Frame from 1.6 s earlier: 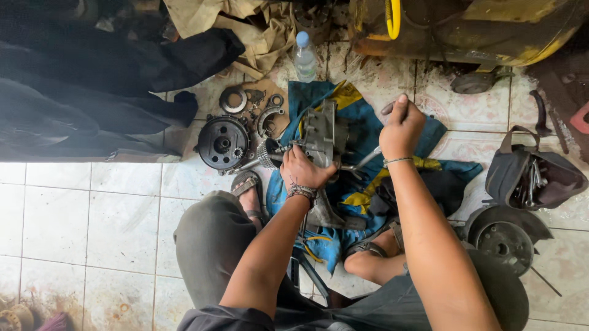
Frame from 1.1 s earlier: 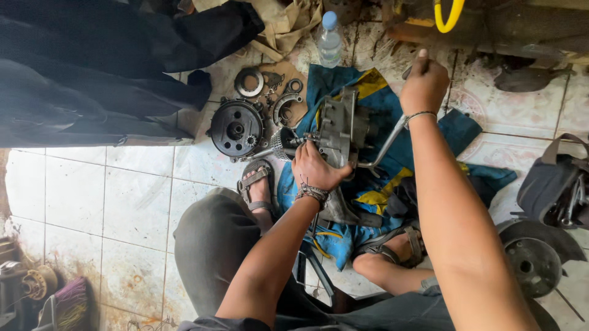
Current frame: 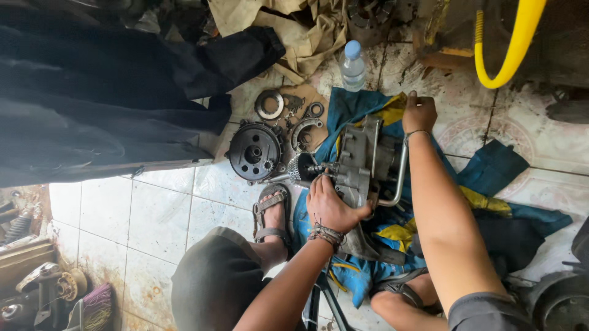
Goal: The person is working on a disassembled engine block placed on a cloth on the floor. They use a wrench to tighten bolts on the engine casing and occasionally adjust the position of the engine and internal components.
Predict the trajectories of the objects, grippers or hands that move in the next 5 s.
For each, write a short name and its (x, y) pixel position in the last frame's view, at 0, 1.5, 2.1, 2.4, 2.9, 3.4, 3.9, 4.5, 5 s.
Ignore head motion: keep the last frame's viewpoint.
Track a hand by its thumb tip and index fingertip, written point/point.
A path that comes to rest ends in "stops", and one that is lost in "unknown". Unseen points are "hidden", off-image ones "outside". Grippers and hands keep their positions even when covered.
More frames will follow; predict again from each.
L-shaped socket wrench: (403, 161) (441, 168) (528, 165) (450, 225) (436, 231) (425, 210) (418, 204) (422, 230) (423, 211)
left hand: (371, 207)/(326, 171) (374, 204)/(331, 177) (377, 204)/(332, 176) (377, 206)/(333, 181) (377, 206)/(331, 178) (377, 204)/(331, 174) (375, 204)/(331, 176) (376, 205)/(333, 178) (375, 206)/(328, 175)
right hand: (417, 91)/(414, 101) (429, 177)/(427, 186) (478, 170)/(492, 166) (455, 193)/(442, 214) (432, 196)/(422, 222) (424, 182)/(415, 201) (410, 178)/(405, 198) (523, 231)/(459, 191) (416, 120)/(420, 108)

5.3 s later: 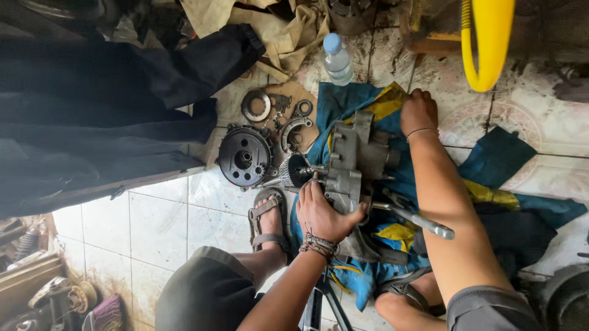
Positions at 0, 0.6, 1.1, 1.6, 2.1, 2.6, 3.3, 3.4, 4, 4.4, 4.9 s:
L-shaped socket wrench: (412, 218) (412, 218) (412, 218) (412, 218) (412, 218) (412, 218) (412, 218) (412, 218) (392, 212) (395, 203) (395, 199)
grey metal engine casing: (353, 165) (349, 171) (346, 173) (345, 172) (344, 174) (343, 172) (344, 176) stops
thin metal rod: (410, 81) (417, 100) (403, 137) (384, 130) (373, 132) (367, 132) (364, 143) stops
left hand: (363, 209)/(315, 177) (366, 210)/(315, 176) (366, 207)/(315, 175) (365, 207)/(317, 178) (363, 208)/(313, 177) (364, 207)/(309, 172) (366, 207)/(311, 172) (367, 207)/(311, 172) (364, 199)/(314, 172) (354, 188)/(319, 174) (352, 188)/(319, 185)
right hand: (409, 109)/(407, 104) (408, 124)/(410, 128) (384, 163)/(385, 149) (371, 151)/(372, 150) (365, 162)/(369, 163) (365, 163)/(366, 161) (403, 131)/(396, 129) (458, 127)/(419, 127) (451, 129)/(420, 137) (443, 115)/(415, 126) (442, 108)/(416, 121)

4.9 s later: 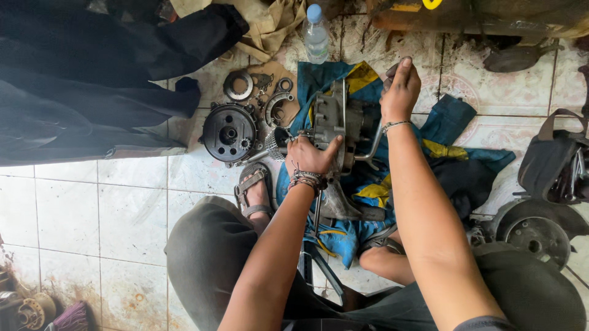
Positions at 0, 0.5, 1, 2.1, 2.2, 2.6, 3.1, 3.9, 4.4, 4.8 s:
L-shaped socket wrench: (380, 129) (378, 123) (379, 119) (379, 110) (378, 111) (371, 111) (367, 113) (375, 106) (381, 107) (393, 121)
right hand: (409, 61)/(388, 76) (407, 59)/(386, 73) (402, 53)/(384, 74) (390, 56)/(376, 75) (388, 58)/(374, 77) (378, 65)/(366, 85) (364, 75)/(359, 99) (379, 98)/(372, 104) (371, 100)/(370, 112) (383, 103)/(381, 125)

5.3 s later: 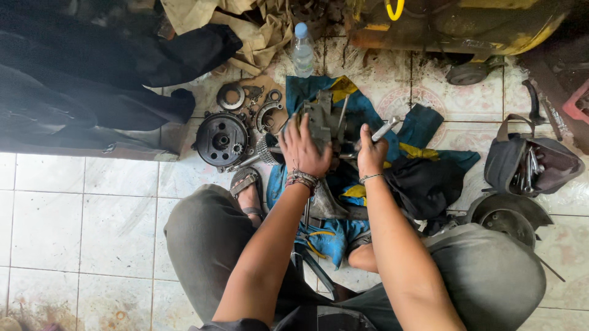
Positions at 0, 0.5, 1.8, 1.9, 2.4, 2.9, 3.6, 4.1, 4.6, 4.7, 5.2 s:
L-shaped socket wrench: (375, 138) (368, 155) (370, 149) (373, 142) (371, 119) (369, 115) (368, 106) (368, 106) (362, 124) stops
grey metal engine casing: (320, 131) (324, 135) (319, 145) (320, 145) (321, 148) (322, 146) (322, 145) (324, 144) (322, 133) (320, 131) (322, 128)
thin metal rod: (342, 114) (341, 125) (336, 95) (335, 97) (330, 106) (331, 105) (331, 105) (332, 104) (331, 113) stops
left hand: (329, 146)/(306, 114) (343, 137)/(337, 137) (340, 107)/(330, 109) (341, 109)/(326, 113) (328, 115)/(321, 116) (326, 106)/(321, 108) (327, 109)/(320, 113) (330, 113)/(323, 115) (325, 141)/(297, 124) (331, 145)/(291, 121) (339, 156)/(307, 124)
right hand: (364, 127)/(359, 146) (363, 140)/(355, 154) (365, 133)/(356, 152) (367, 128)/(356, 148) (361, 115)/(358, 134) (359, 112)/(356, 132) (372, 95)/(356, 108) (374, 87)/(358, 104) (378, 58)/(371, 67) (377, 60)/(371, 69) (380, 62)/(372, 72)

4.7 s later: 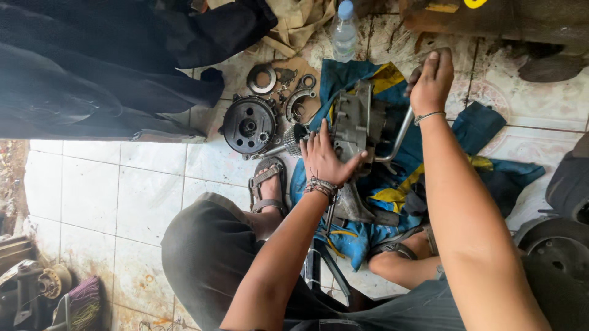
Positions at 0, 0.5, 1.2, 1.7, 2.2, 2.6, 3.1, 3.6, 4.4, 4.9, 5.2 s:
L-shaped socket wrench: (405, 127) (413, 76) (401, 69) (393, 18) (390, 14) (387, 2) (391, 83) (364, 134) (381, 152) (405, 180) (407, 181)
grey metal engine casing: (353, 134) (357, 129) (359, 123) (358, 123) (356, 121) (356, 120) (355, 125) (347, 139) (345, 141) (347, 139) (349, 139)
left hand: (365, 152)/(322, 119) (372, 164)/(340, 122) (371, 165)/(339, 123) (371, 162)/(339, 119) (371, 161)/(338, 118) (369, 161)/(337, 118) (368, 165)/(336, 124) (365, 166)/(328, 119) (353, 180)/(319, 135) (353, 179)/(320, 134) (344, 195)/(322, 133)
right hand: (436, 52)/(425, 63) (439, 54)/(426, 65) (417, 58)/(407, 67) (405, 60)/(395, 76) (396, 66)/(389, 83) (394, 67)/(389, 83) (395, 73)/(389, 90) (376, 142)/(388, 139) (380, 142)/(384, 142) (400, 176)/(400, 177) (396, 188)/(398, 190)

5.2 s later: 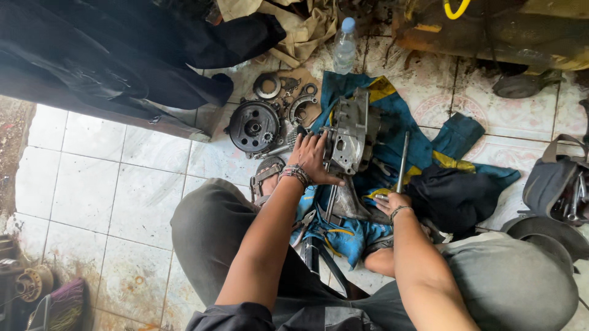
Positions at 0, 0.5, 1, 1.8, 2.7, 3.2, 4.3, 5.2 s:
grey metal engine casing: (350, 136) (351, 139) (348, 140) (351, 143) (364, 132) (368, 117) (371, 132) (358, 145)
thin metal rod: (367, 112) (367, 112) (414, 102) (371, 182) (376, 174) (385, 154) (384, 174) (367, 179)
left hand: (345, 186)/(325, 131) (344, 189)/(326, 131) (343, 189)/(327, 133) (341, 189)/(328, 134) (366, 158)/(346, 111) (379, 112)/(343, 103) (372, 156)/(351, 111) (340, 192)/(332, 137)
right hand: (388, 192)/(390, 195) (390, 151)/(389, 156) (405, 105)/(395, 106) (362, 186)/(365, 196) (371, 180)/(375, 188) (379, 165)/(385, 173) (378, 179)/(380, 188) (362, 188)/(364, 196)

